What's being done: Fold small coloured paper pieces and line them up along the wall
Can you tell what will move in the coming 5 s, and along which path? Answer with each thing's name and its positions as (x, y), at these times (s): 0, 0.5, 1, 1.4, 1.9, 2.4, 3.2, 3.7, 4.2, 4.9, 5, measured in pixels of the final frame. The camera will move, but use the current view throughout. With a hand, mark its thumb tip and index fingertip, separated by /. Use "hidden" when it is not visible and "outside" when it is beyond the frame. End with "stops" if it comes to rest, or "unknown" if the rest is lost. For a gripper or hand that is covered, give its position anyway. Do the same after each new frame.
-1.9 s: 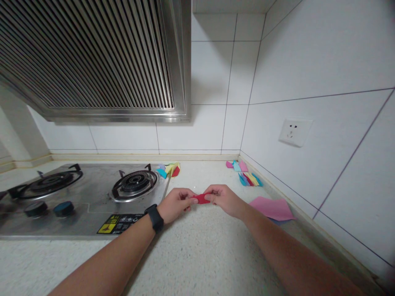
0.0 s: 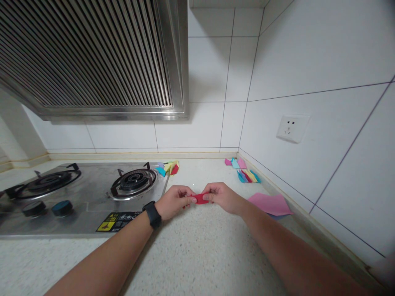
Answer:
small red folded paper: (200, 199) (199, 197) (197, 195) (195, 191) (197, 187) (198, 185) (199, 180) (218, 161) (229, 163) stops
left hand: (197, 200)/(195, 201) (197, 196)/(194, 198) (195, 194)/(196, 195) (194, 192)/(193, 185) (198, 193)/(197, 197) (198, 193)/(198, 195) (201, 188)/(199, 191) (215, 165)/(216, 168) (226, 166)/(226, 168) stops
right hand: (202, 197)/(203, 199) (202, 196)/(201, 197) (203, 192)/(202, 198) (202, 196)/(201, 195) (199, 199)/(203, 192) (198, 195)/(201, 192) (200, 193)/(202, 189) (220, 179)/(221, 173) (220, 179)/(221, 174) (218, 180)/(216, 177) (217, 180)/(215, 178)

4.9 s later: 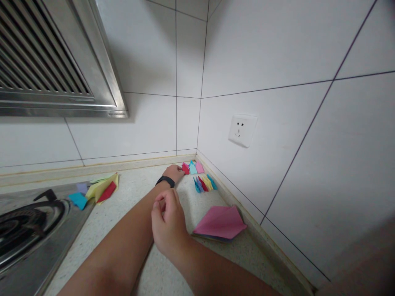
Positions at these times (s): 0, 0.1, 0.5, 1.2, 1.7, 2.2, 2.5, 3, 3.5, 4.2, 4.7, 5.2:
small red folded paper: (107, 192) (107, 192) (107, 192) (107, 192) (107, 192) (107, 192) (107, 192) (107, 192) (107, 192) (144, 216) (144, 217) (143, 212)
left hand: (185, 173)/(184, 172) (185, 172)/(183, 171) (185, 172)/(183, 170) (185, 172)/(184, 171) (177, 168)/(178, 171) (146, 227)/(148, 222) (136, 247)/(141, 236) (120, 217)/(127, 203) unknown
right hand: (160, 205)/(157, 201) (159, 206)/(156, 202) (157, 206)/(153, 206) (157, 208)/(153, 208) (163, 199)/(162, 196) (149, 213)/(146, 214) (143, 228)/(138, 227) (147, 221)/(143, 217) (147, 224)/(142, 221) (156, 215)/(151, 209) (153, 218)/(149, 209) (152, 216)/(148, 215)

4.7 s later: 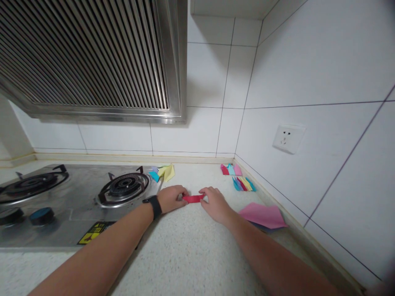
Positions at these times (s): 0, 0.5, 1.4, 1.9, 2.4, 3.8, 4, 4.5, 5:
small red folded paper: (193, 199) (193, 194) (197, 191) (197, 191) (197, 194) (196, 196) stops
left hand: (187, 203)/(188, 198) (185, 195)/(187, 193) (189, 185)/(191, 186) (193, 191)/(193, 194) (192, 193)/(193, 195) (192, 199)/(192, 201) (193, 200)/(191, 202) (192, 204)/(186, 204) (191, 201)/(187, 203)
right hand: (203, 200)/(199, 193) (204, 197)/(201, 195) (199, 192)/(199, 191) (198, 192)/(197, 193) (198, 195)/(196, 197) stops

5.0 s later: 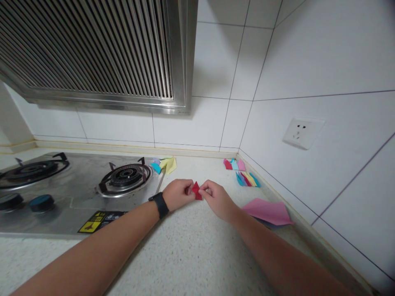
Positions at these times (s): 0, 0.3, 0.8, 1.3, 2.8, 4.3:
small red folded paper: (197, 191) (201, 187) (203, 185) (198, 189) hidden (237, 179)
left hand: (195, 194)/(191, 196) (196, 191)/(194, 195) (196, 189)/(196, 196) (195, 180)/(193, 184) (192, 191)/(191, 195) (172, 169)/(173, 164)
right hand: (201, 191)/(200, 193) (202, 186)/(202, 189) (204, 184)/(203, 187) (204, 190)/(203, 189) (234, 190)/(238, 187) (201, 209)/(194, 203)

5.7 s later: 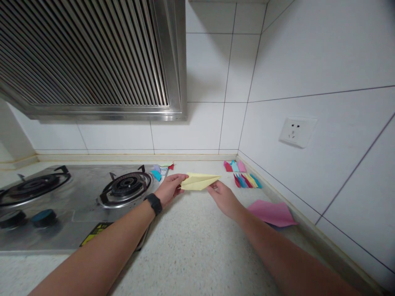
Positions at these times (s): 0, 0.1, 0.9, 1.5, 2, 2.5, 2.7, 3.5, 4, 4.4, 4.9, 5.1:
yellow paper airplane: (199, 182) (201, 183) (205, 185) (204, 190) (204, 192) (204, 192) (203, 193) (200, 192) (197, 198) (200, 195) (199, 194) (198, 192)
left hand: (186, 177)/(189, 177) (187, 178)/(191, 179) (193, 185)/(196, 197) (194, 186)/(195, 197) (193, 184)/(194, 193) (192, 185)/(195, 193) (193, 185)/(195, 194) (196, 190)/(196, 199) (196, 189)/(200, 197) (195, 188)/(195, 197) (193, 187)/(196, 195) (192, 186)/(196, 191)
right hand: (208, 187)/(207, 188) (209, 186)/(207, 185) (212, 182)/(211, 184) (212, 182)/(210, 186) (214, 182)/(213, 186) (214, 182)/(213, 187) (213, 183)/(212, 187) (206, 187)/(204, 190) (204, 191)/(199, 194) (211, 183)/(206, 192) (212, 190)/(206, 193) (208, 196)/(201, 189)

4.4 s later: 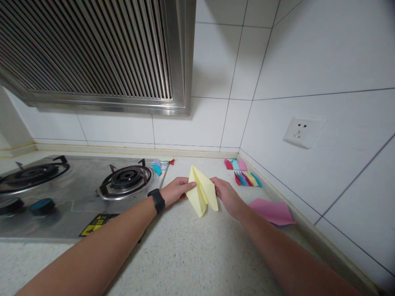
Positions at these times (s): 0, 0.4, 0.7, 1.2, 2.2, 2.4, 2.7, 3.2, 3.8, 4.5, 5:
yellow paper airplane: (201, 191) (201, 190) (200, 188) (199, 183) (207, 172) (211, 172) (210, 172) (205, 170) (203, 170) (203, 172) (199, 175)
left hand: (197, 184)/(196, 193) (195, 183)/(197, 190) (193, 181)/(197, 187) (191, 176)/(195, 182) (193, 178)/(196, 185) (193, 179)/(192, 175) (192, 180)/(192, 179) (189, 176)/(189, 177) (188, 175)/(186, 176) (185, 172)/(184, 171) (184, 170)/(185, 170)
right hand: (213, 179)/(207, 188) (214, 186)/(208, 189) (209, 192)/(202, 185) (203, 196)/(199, 181) (214, 177)/(211, 180) (217, 175)/(212, 182) (217, 174)/(212, 184) (226, 171)/(218, 175) (230, 170)/(228, 173) (217, 177)/(217, 176) (217, 183)/(211, 179)

